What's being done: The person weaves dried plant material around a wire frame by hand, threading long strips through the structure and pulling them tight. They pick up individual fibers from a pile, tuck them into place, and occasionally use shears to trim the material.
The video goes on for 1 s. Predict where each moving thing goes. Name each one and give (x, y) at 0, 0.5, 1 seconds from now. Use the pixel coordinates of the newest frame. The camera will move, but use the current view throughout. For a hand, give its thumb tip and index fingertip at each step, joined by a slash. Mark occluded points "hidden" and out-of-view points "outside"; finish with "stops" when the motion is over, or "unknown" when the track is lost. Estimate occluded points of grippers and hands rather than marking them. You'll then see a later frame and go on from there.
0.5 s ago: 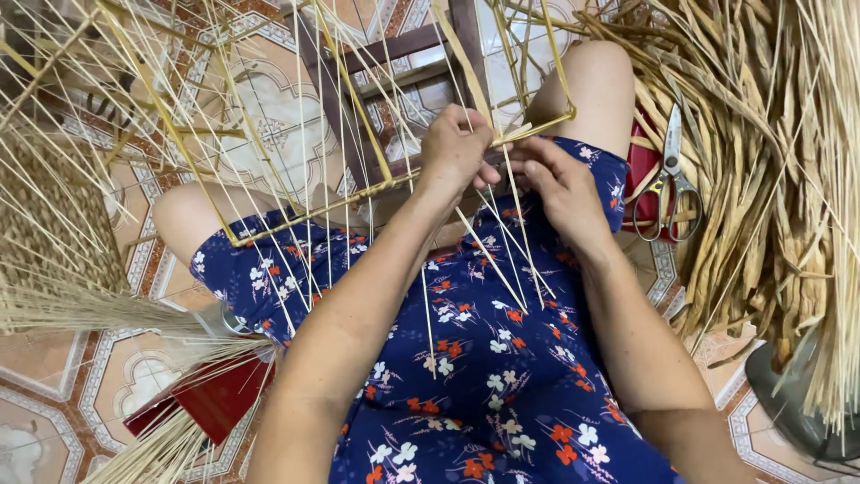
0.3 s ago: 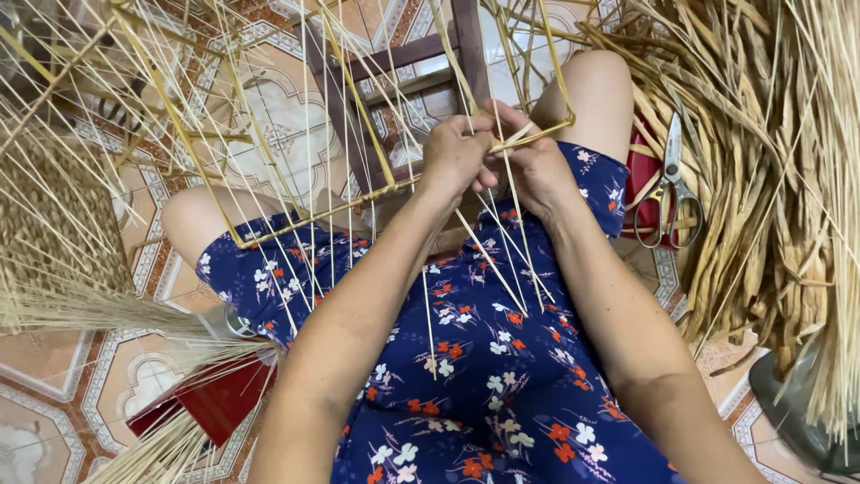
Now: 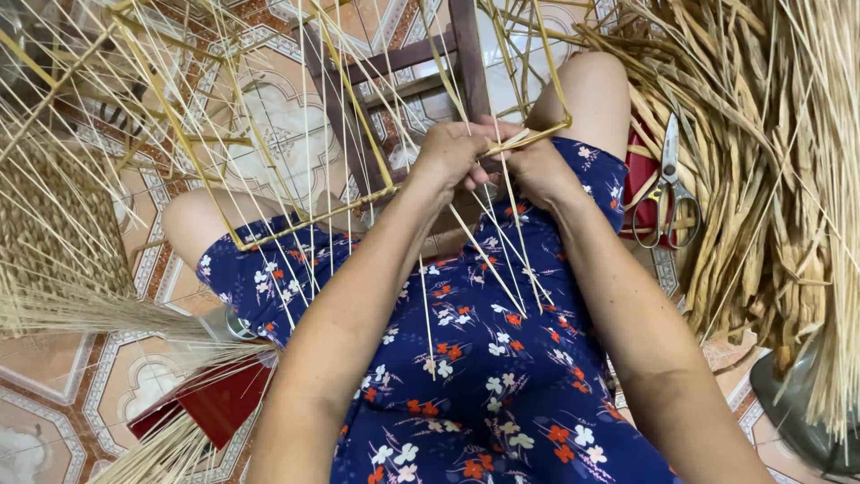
dried plant strip: (460, 105) (529, 161) (669, 48)
left hand: (486, 138)/(498, 135) (483, 131)/(482, 127) (507, 148)/(501, 135)
right hand: (489, 150)/(478, 125) (551, 164)/(551, 184) outside/(600, 1)

